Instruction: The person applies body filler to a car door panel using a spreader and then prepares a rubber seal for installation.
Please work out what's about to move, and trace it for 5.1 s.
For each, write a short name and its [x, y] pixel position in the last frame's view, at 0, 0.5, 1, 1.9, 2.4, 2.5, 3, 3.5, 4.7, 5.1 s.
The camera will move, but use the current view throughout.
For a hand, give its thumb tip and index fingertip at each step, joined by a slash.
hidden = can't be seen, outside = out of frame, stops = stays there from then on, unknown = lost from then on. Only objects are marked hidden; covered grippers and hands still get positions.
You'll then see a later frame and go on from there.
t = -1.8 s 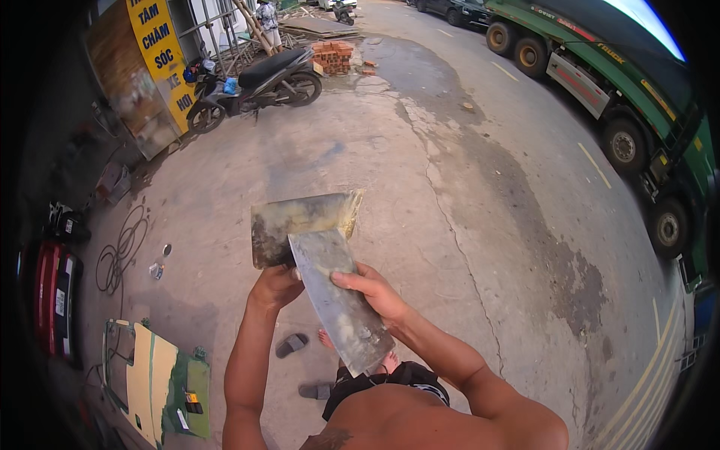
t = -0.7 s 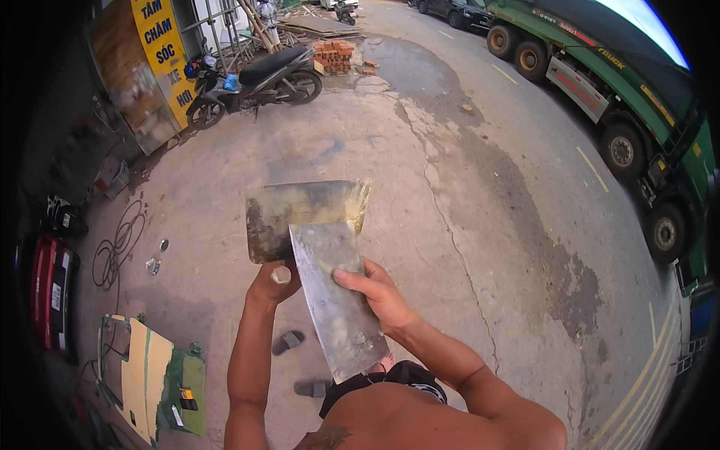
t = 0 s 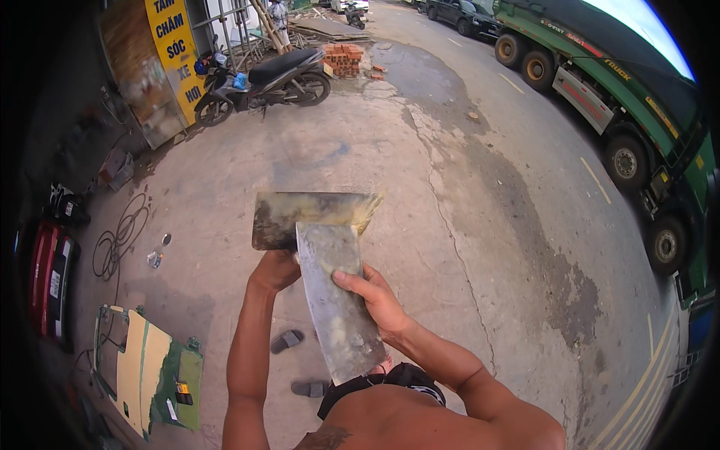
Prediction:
wide metal spreader with yellow filler stains: [308, 214] [291, 193] [296, 198] [314, 203] [304, 203] [303, 205] [283, 210] [292, 263] [385, 291] [327, 260]
long gray metal spreader: [339, 300] [323, 284] [320, 289] [310, 285] [310, 289] [311, 289] [311, 290] [413, 188] [367, 210] [355, 295]
left hand: [315, 259]/[315, 230] [231, 219]/[283, 191] [235, 226]/[291, 195] [273, 260]/[328, 248] [269, 255]/[320, 246] [264, 251]/[313, 243] [271, 249]/[291, 244] [257, 262]/[286, 245] [366, 277]/[371, 266] [313, 253]/[327, 244]
right hand: [340, 271]/[329, 268] [323, 270]/[321, 258] [318, 274]/[317, 261] [311, 260]/[311, 249] [314, 261]/[312, 253] [315, 261]/[312, 253] [314, 265]/[310, 259] [431, 181]/[432, 164] [374, 220]/[357, 227] [334, 237]/[329, 238]

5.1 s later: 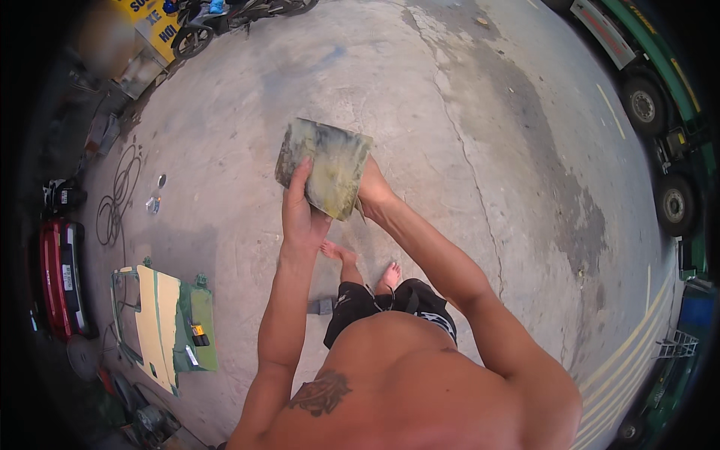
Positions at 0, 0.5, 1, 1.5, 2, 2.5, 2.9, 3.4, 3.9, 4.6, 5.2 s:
wide metal spreader with yellow filler stains: [324, 166] [288, 156] [307, 185] [322, 146] [355, 207] [303, 153] [344, 189] [295, 168] [317, 163] [308, 122] [288, 175]
long gray metal spreader: [360, 207] [355, 184] [366, 169] [364, 191] [439, 94] [380, 176] [458, 78] [384, 189] [395, 167] [292, 232] [340, 179]
left hand: [306, 160]/[322, 148] [296, 171]/[299, 159] [325, 207]/[324, 190] [331, 167]/[329, 153] [339, 210]/[346, 216] [319, 164]/[323, 153] [319, 194]/[341, 182] [290, 169]/[286, 148] [308, 159]/[324, 144] [315, 162]/[311, 151] [301, 188]/[318, 187]
right hand: [331, 138]/[325, 140] [355, 163]/[355, 161] [370, 146]/[373, 140] [363, 173]/[367, 166] [447, 73]/[453, 60] [384, 157]/[390, 146] [479, 57]/[484, 46] [394, 166]/[373, 155] [391, 142]/[377, 136] [321, 230]/[272, 225] [334, 156]/[326, 161]

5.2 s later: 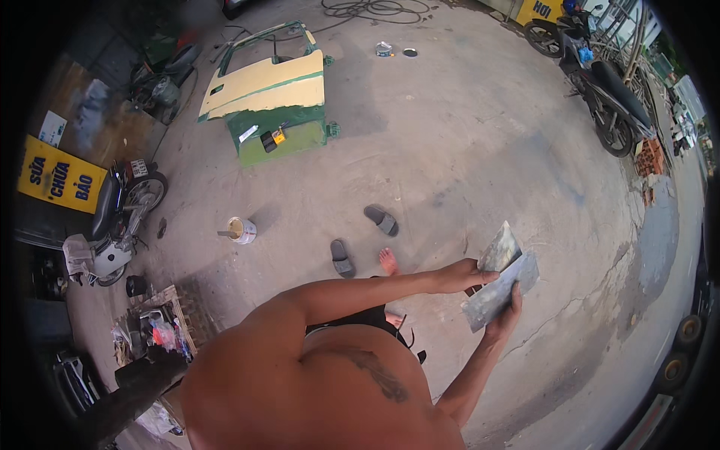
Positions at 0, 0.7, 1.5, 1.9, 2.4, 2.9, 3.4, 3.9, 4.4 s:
wide metal spreader with yellow filler stains: [499, 250] [502, 222] [502, 206] [485, 131] [455, 94] [425, 63] [395, 49] [370, 38] [405, 46]
long gray metal spreader: [499, 291] [503, 232] [503, 193] [494, 133] [465, 94] [436, 61] [402, 44] [374, 33] [413, 43]
left hand: [495, 273]/[492, 278] [393, 171]/[394, 171] outside outside [376, 151]/[367, 151] [334, 86]/[335, 90] [379, 97]/[375, 107] [371, 40]/[373, 48] outside
right hand: [521, 285]/[511, 271] [469, 273]/[477, 279] [491, 178]/[497, 185] [491, 126]/[497, 132] [493, 170]/[500, 176] [427, 57]/[430, 59] [397, 53]/[398, 54] [367, 34]/[369, 34] [405, 43]/[410, 44]

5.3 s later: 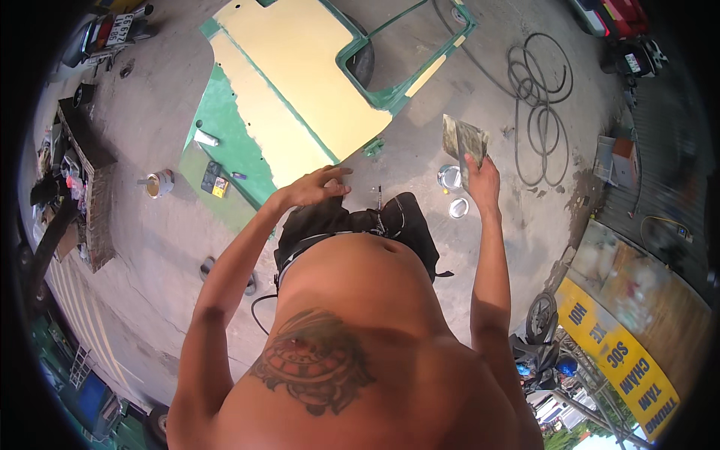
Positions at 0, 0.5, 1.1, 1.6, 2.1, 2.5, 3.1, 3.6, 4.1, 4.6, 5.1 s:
wide metal spreader with yellow filler stains: [454, 137] [418, 134] [366, 131] [316, 230] [345, 215] [338, 212] [336, 211] [339, 209] [333, 206] stops
long gray metal spreader: [471, 155] [447, 142] [411, 126] [415, 110] [352, 83] [345, 82] [350, 74] [384, 42] [400, 104] [406, 102] [403, 98]
left hand: [350, 188]/[350, 172] [279, 202]/[279, 204] [359, 139]/[364, 145] [305, 237]/[318, 243] [346, 218]/[355, 217] [339, 209]/[350, 207] [339, 206]/[346, 206] [342, 204]/[350, 204] [338, 198]/[346, 196] stops
right hand: [469, 155]/[474, 161] [455, 240]/[458, 242] [417, 120]/[405, 124] [410, 101]/[412, 99] [353, 87]/[353, 76] [339, 79]/[341, 68] [338, 65]/[345, 53] [377, 37]/[373, 32] [394, 97]/[392, 98] [404, 98]/[404, 95] [399, 95]/[400, 92]

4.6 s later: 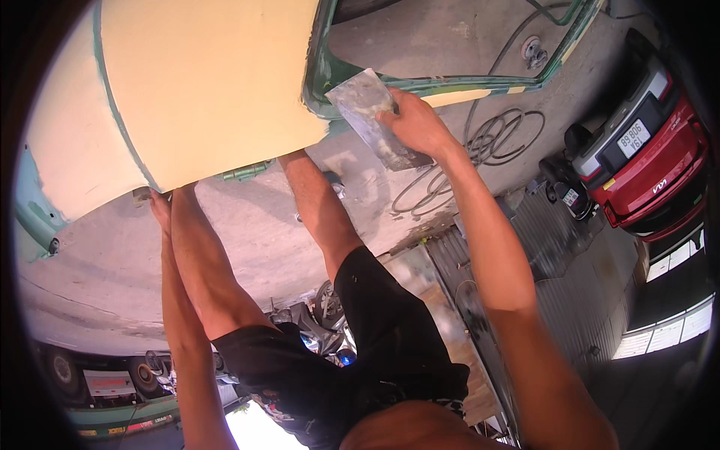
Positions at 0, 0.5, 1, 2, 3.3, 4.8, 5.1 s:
wide metal spreader with yellow filler stains: [142, 195] [143, 192] [143, 195] [150, 193] outside outside outside
long gray metal spreader: [378, 120] [379, 102] [364, 105] [331, 3] [364, 337] [234, 411] [262, 446]
left hand: [157, 185]/[172, 175] [155, 187]/[168, 176] [154, 190]/[166, 180] [156, 188]/[168, 184] outside outside outside
right hand: [384, 115]/[385, 98] [381, 94]/[385, 83] [365, 130]/[367, 87] [318, 29]/outside [385, 336]/[384, 317] [238, 415]/[238, 407] [265, 449]/[259, 442]

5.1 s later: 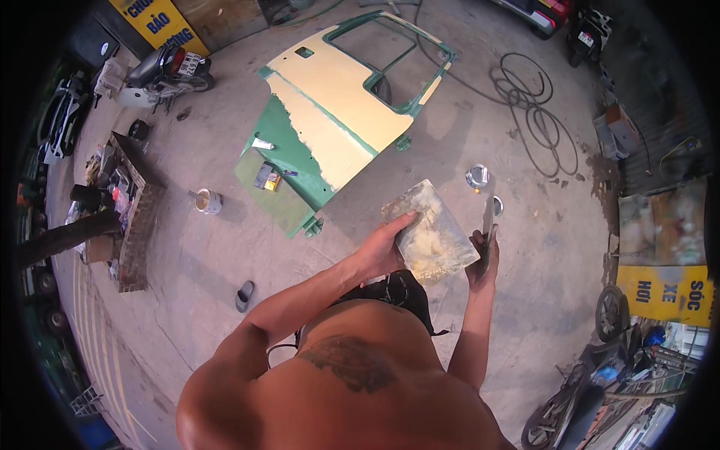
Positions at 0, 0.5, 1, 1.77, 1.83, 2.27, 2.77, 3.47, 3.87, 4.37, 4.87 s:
wide metal spreader with yellow filler stains: [429, 232] [417, 203] [419, 219] [424, 209] [423, 208] [432, 215] [442, 196] [451, 220] [438, 208] [308, 321] [344, 390]
long gray metal spreader: [487, 231] [457, 250] [532, 189] [460, 232] [466, 226] [456, 262] [397, 234] [438, 250] [440, 240] [473, 277] [378, 245]
left hand: [410, 212]/[426, 215] [398, 184]/[419, 187] [400, 202]/[417, 198] [416, 178]/[432, 186] [416, 175]/[434, 183] [417, 191]/[434, 197] [426, 228]/[430, 209] [449, 216]/[440, 220] [433, 192]/[428, 201] [312, 321]/[312, 319] [335, 389]/[333, 389]
right hand: [492, 231]/[479, 222] [467, 228]/[463, 204] [541, 213]/[561, 186] [478, 222]/[467, 207] [481, 219]/[467, 206] [476, 219]/[455, 214] [424, 245]/[423, 211] [463, 229]/[448, 229] [452, 235]/[443, 236] [479, 275]/[480, 275] [389, 243]/[394, 240]

